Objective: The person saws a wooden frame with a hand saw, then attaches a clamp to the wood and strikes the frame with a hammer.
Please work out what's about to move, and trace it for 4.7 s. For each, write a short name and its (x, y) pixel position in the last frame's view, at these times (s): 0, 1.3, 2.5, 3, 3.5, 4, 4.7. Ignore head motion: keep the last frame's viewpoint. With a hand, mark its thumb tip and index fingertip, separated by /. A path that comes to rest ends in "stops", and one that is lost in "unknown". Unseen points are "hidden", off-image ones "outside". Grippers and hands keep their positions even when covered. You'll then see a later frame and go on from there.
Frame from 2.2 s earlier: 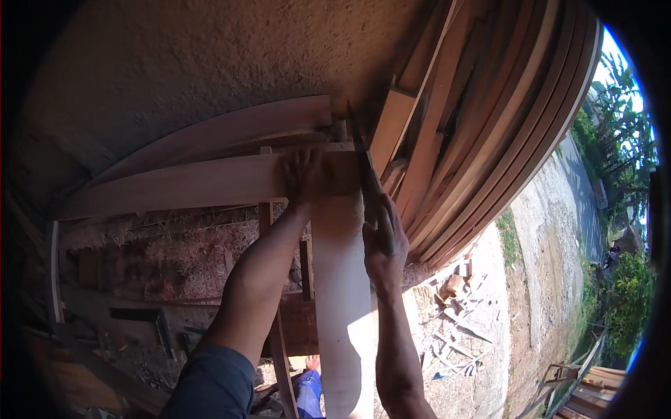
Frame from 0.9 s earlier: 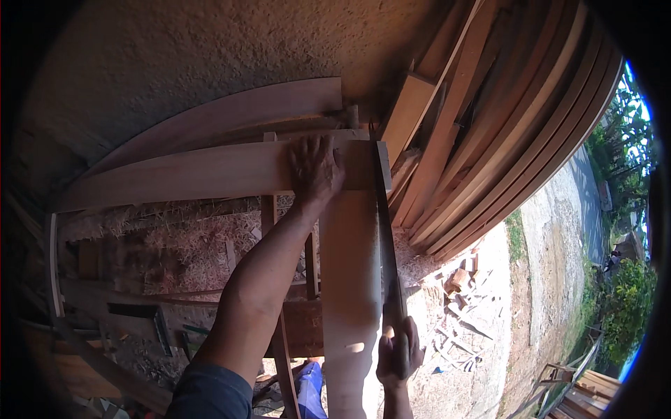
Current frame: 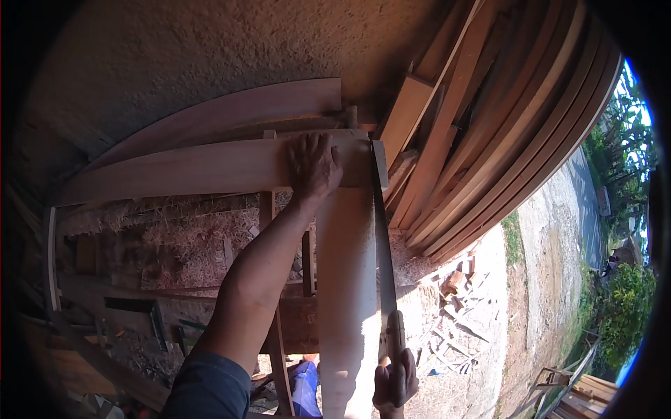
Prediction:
hand saw with wooden handle: (386, 274) (385, 204) (375, 307) (379, 296) (378, 286) (377, 281) (386, 203)
left hand: (335, 153)/(328, 138) (332, 214)/(316, 201) (327, 219)/(319, 215) (329, 223)/(317, 210) (318, 221)/(319, 212) (327, 220)/(317, 213) (342, 224)/(330, 211)
right hand: (379, 350)/(399, 330) (370, 247)/(392, 218) (371, 362)/(389, 340) (375, 353)/(389, 328) (376, 352)/(390, 327) (377, 352)/(390, 325) (379, 250)/(398, 216)

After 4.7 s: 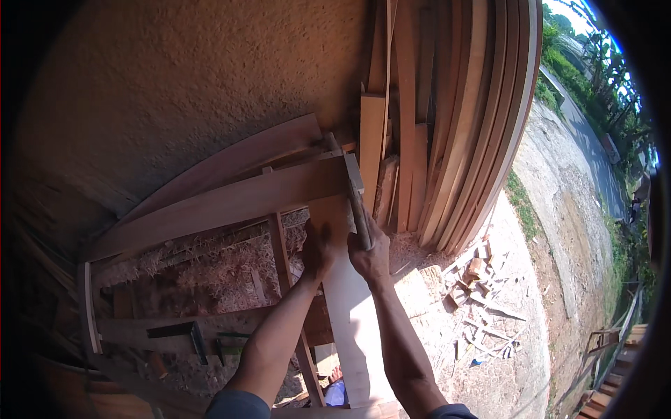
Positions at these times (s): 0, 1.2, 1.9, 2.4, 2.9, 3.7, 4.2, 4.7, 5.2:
hand saw with wooden handle: (354, 201) (355, 243) (342, 193) (342, 193) (342, 193) (342, 193) (346, 183) (368, 267) (369, 265)
left hand: (330, 229)/(319, 222) (319, 230)/(312, 226) (308, 239)/(297, 232) (312, 242)/(300, 233) (315, 241)/(305, 235) (320, 229)/(304, 225) (334, 262)/(318, 253) (331, 266)/(322, 255) (331, 264)/(312, 253)
right hand: (358, 239)/(367, 208) (368, 299)/(379, 268) (369, 233)/(362, 215) (337, 173)/(336, 168) (346, 164)/(341, 155) (350, 246)/(361, 197) (351, 219)/(359, 195) (379, 318)/(382, 293) (382, 315)/(382, 287)

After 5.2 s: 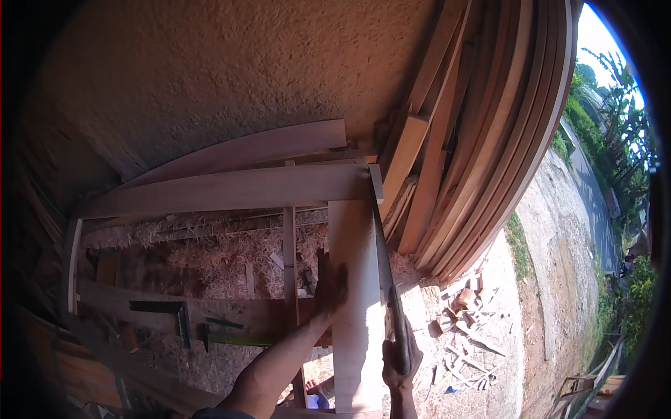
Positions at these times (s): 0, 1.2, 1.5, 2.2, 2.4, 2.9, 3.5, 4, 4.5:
hand saw with wooden handle: (387, 274) (382, 194) (387, 238) (377, 213) (386, 272) (384, 268) (386, 200) (382, 197) (380, 194)
right hand: (390, 325)/(397, 297) (385, 240)/(392, 216) (392, 289)/(399, 256) (385, 262)/(394, 232) (385, 327)/(400, 299) (387, 317)/(397, 290) (385, 257)/(398, 228) (385, 247)/(398, 216) (379, 240)/(392, 212)

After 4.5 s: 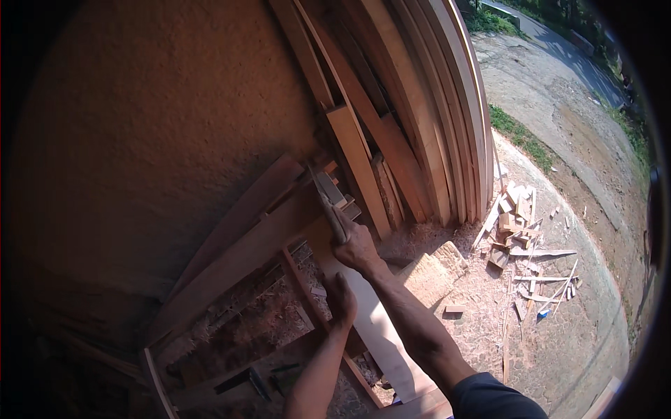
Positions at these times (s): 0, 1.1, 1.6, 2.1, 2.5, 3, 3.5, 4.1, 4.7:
hand saw with wooden handle: (327, 205) (341, 246) (341, 251) (348, 255) (326, 214) (333, 224) (339, 239) (366, 280) (332, 217)
right hand: (347, 243)/(343, 213) (367, 288)/(364, 256) (368, 294)/(365, 262) (372, 303)/(368, 269) (346, 250)/(339, 219) (356, 261)/(349, 231) (361, 271)/(355, 243) (393, 327)/(392, 299) (342, 249)/(342, 221)

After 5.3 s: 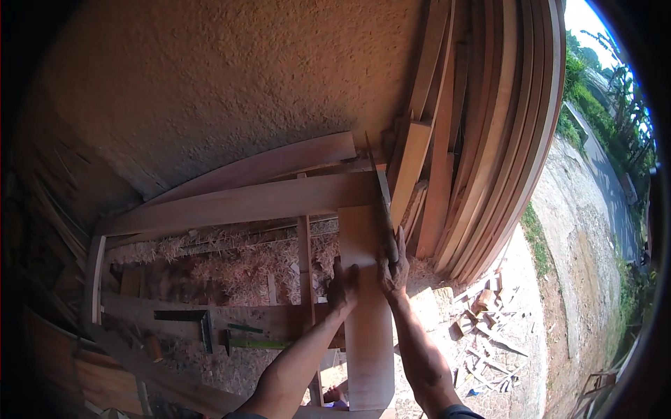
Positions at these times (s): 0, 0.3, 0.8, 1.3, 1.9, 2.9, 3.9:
hand saw with wooden handle: (384, 209) (393, 198) (387, 265) (395, 275) (396, 267) (396, 254) (392, 260)
right hand: (384, 250)/(399, 228) (389, 230)/(402, 211) (391, 319)/(406, 297) (396, 328)/(408, 306) (397, 311)/(410, 289) (398, 305)/(411, 282) (394, 309)/(406, 284)

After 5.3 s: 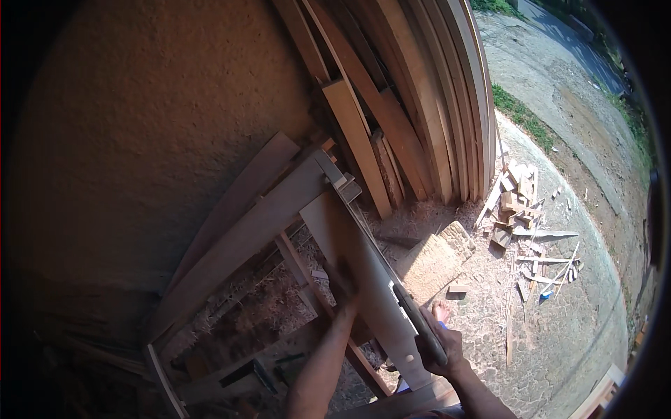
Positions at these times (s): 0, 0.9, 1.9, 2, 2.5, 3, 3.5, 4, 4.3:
hand saw with wooden handle: (386, 270) (353, 220) (364, 229) (388, 274) (393, 275) (394, 271) (392, 265) (468, 268) (462, 288)
left hand: (351, 262)/(335, 253) (339, 256)/(325, 249) (346, 258)/(328, 249) (341, 261)/(322, 254) (344, 257)/(329, 252) (337, 255)/(333, 252) (342, 253)/(335, 251) (416, 377)/(406, 362) (363, 386)/(354, 374)
right hand: (415, 327)/(416, 295) (374, 265)/(372, 229) (387, 278)/(381, 246) (415, 327)/(414, 297) (418, 331)/(419, 300) (416, 320)/(416, 288) (413, 325)/(424, 290) (480, 337)/(489, 312) (482, 354)/(489, 330)

